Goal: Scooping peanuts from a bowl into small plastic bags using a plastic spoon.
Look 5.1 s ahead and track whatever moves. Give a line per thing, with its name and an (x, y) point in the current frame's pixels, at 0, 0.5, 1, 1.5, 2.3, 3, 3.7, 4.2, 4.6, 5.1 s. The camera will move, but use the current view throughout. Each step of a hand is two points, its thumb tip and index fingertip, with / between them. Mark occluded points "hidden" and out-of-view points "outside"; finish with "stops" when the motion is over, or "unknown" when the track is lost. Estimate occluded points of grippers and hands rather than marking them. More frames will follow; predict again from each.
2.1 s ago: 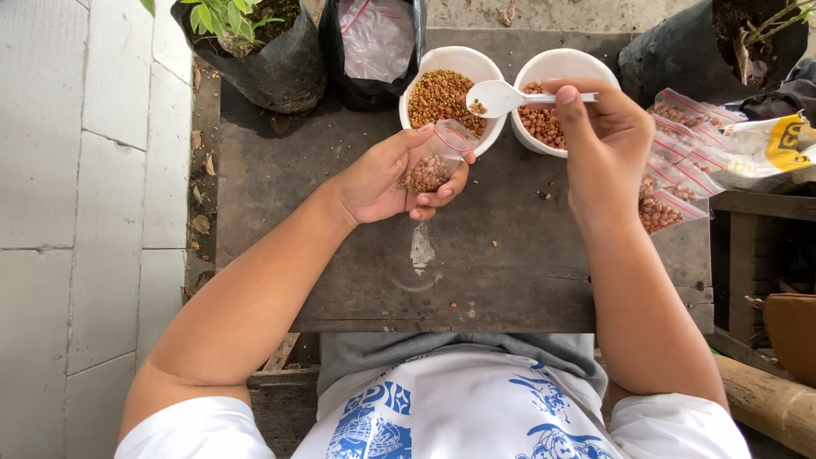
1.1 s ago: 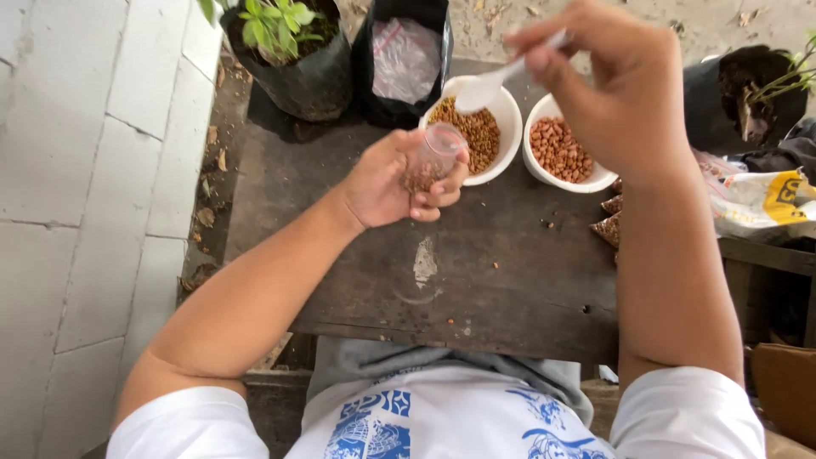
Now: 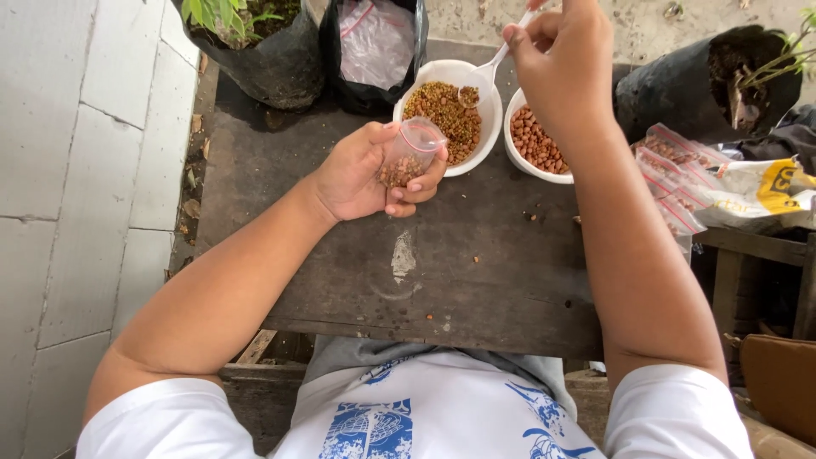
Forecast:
small clear zip bag of peanuts: (412, 153) (412, 154) (413, 151) (405, 151) (400, 141) (407, 141) (402, 142) stops
white plastic spoon: (498, 59) (499, 56) (485, 54) (435, 89) (467, 78) (486, 47) (464, 52) (465, 75) (479, 55) (443, 76)
left hand: (402, 128)/(443, 156) (400, 128)/(443, 165) (407, 123)/(443, 156) (402, 114)/(439, 141) (389, 115)/(426, 144) (397, 114)/(438, 145) (392, 114)/(431, 143) (393, 115)/(430, 144) (394, 116)/(435, 146) (391, 113)/(429, 144)
right hand: (507, 29)/(529, 23) (513, 26)/(539, 33) (507, 13)/(535, 1) (440, 65)/(439, 68) (472, 59)/(470, 57) (511, 11)/(503, 12) (489, 11)/(488, 21) (478, 53)/(473, 54) (495, 23)/(491, 31) (457, 48)/(462, 51)

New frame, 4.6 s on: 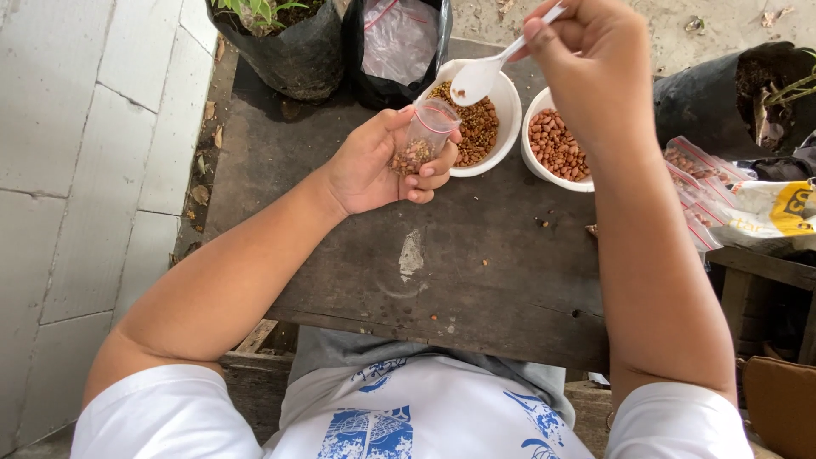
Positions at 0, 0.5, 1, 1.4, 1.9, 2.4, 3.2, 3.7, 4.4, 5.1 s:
white plastic spoon: (506, 54) (471, 72) (501, 54) (483, 87) (501, 68) (481, 67) (480, 70) (495, 71) (480, 70) (463, 86)
right hand: (525, 22)/(521, 30) (488, 44)/(492, 48) (523, 35)/(512, 29) (495, 68)/(488, 69) (521, 38)/(517, 43) (505, 35)/(504, 39) (501, 52)/(485, 50) (514, 45)/(502, 49) (504, 37)/(500, 45) (484, 66)/(473, 58)

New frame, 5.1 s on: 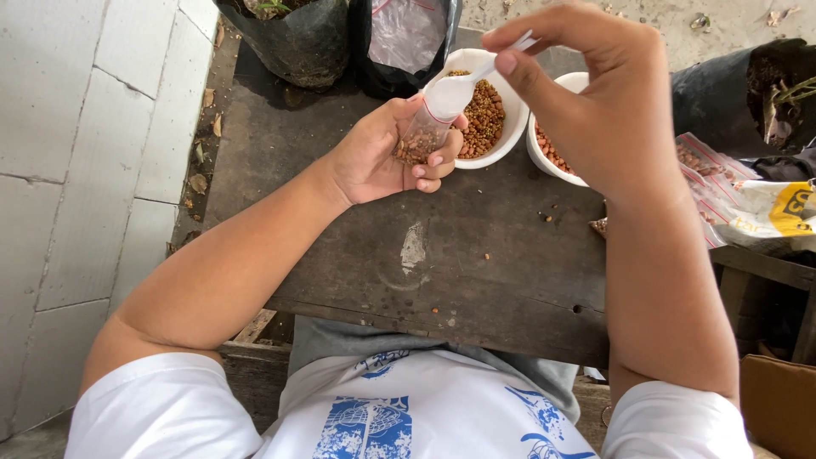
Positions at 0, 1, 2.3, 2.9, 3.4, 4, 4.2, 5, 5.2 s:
small clear zip bag of peanuts: (427, 129) (431, 130) (413, 107) (416, 112) (436, 136) (442, 149) (443, 150) (437, 133) (433, 132)
white plastic spoon: (478, 74) (513, 113) (469, 128) (500, 135) (542, 106) (518, 125) (513, 127) (503, 112) (517, 113)
left hand: (427, 96)/(460, 132) (432, 113)/(457, 139) (405, 84)/(442, 104) (409, 90)/(446, 115) (424, 113)/(469, 147) (448, 118)/(485, 160) (448, 119)/(484, 159) (430, 108)/(466, 144) (426, 104)/(463, 142)
right hand: (500, 54)/(489, 45) (528, 120)/(525, 115) (471, 142)/(457, 141) (497, 133)/(497, 133) (571, 99)/(568, 98) (551, 120)/(548, 115) (548, 122)/(538, 114) (501, 126)/(502, 125) (523, 116)/(520, 116)

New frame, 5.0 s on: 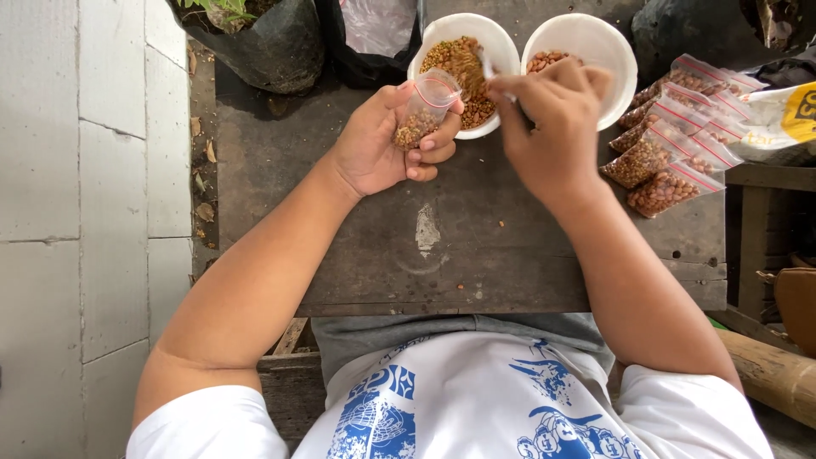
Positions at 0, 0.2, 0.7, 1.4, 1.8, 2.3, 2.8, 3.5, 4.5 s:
small clear zip bag of peanuts: (427, 110) (423, 110) (427, 109) (439, 129) (434, 146) (422, 126) (416, 121) (430, 137) (418, 125)
white plastic spoon: (490, 74) (504, 72) (507, 68) (512, 80) (503, 88) (500, 102) (537, 71) (518, 85) (527, 69)
left hand: (415, 85)/(458, 115) (410, 83)/(455, 114) (411, 80)/(464, 113) (436, 91)/(479, 126) (429, 114)/(467, 142) (408, 104)/(451, 125) (399, 95)/(446, 119) (420, 107)/(465, 142) (412, 102)/(455, 128)
right hand: (490, 90)/(491, 88) (511, 74)/(507, 74) (520, 65)/(521, 64) (548, 73)/(541, 68) (536, 84)/(526, 75) (508, 103)/(507, 112) (565, 57)/(558, 59) (554, 69)/(549, 68) (558, 60)/(545, 56)

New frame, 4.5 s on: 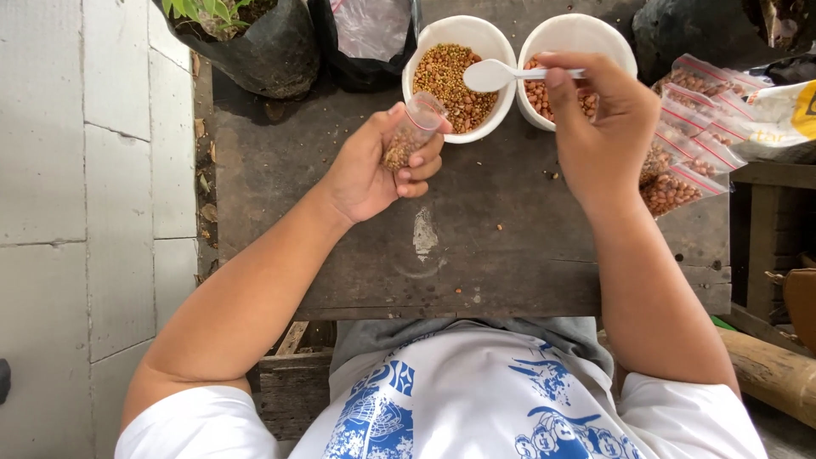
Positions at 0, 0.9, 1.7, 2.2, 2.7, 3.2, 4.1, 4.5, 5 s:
small clear zip bag of peanuts: (412, 131) (414, 132) (411, 127) (418, 135) (429, 147) (426, 152) (408, 130) (410, 131) (421, 144)
white plastic spoon: (522, 74) (522, 73) (506, 86) (494, 101) (525, 77) (479, 119) (478, 109) (512, 83) (510, 91)
left hand: (405, 109)/(449, 133) (407, 104)/(449, 134) (402, 101)/(446, 128) (410, 108)/(456, 137) (424, 119)/(465, 153) (410, 113)/(457, 166) (400, 100)/(444, 126) (399, 103)/(444, 129) (420, 116)/(457, 144)
right hand: (552, 64)/(540, 61) (558, 57)/(549, 56) (527, 81)/(516, 75) (515, 88)/(507, 92) (567, 55)/(553, 60) (503, 103)/(495, 95) (489, 110)/(484, 106) (539, 73)/(526, 71) (547, 75)/(536, 75)

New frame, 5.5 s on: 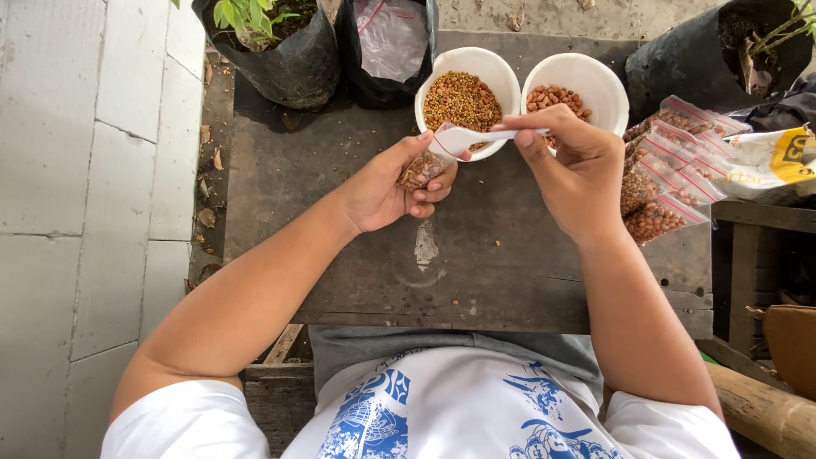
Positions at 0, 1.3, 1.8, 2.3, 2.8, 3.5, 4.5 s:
white plastic spoon: (488, 135) (494, 127) (530, 92) (515, 106) (526, 101) (527, 95) (519, 107)
left hand: (429, 121)/(437, 173) (426, 125)/(443, 166) (419, 113)/(436, 156) (418, 113)/(436, 158) (425, 127)/(459, 158) (422, 126)/(463, 151) (420, 114)/(454, 167)
right hand: (512, 125)/(503, 119) (516, 111)/(515, 111) (562, 90)/(556, 82) (532, 99)/(528, 98) (557, 82)/(548, 82) (565, 94)/(560, 78) (553, 92)/(545, 88)

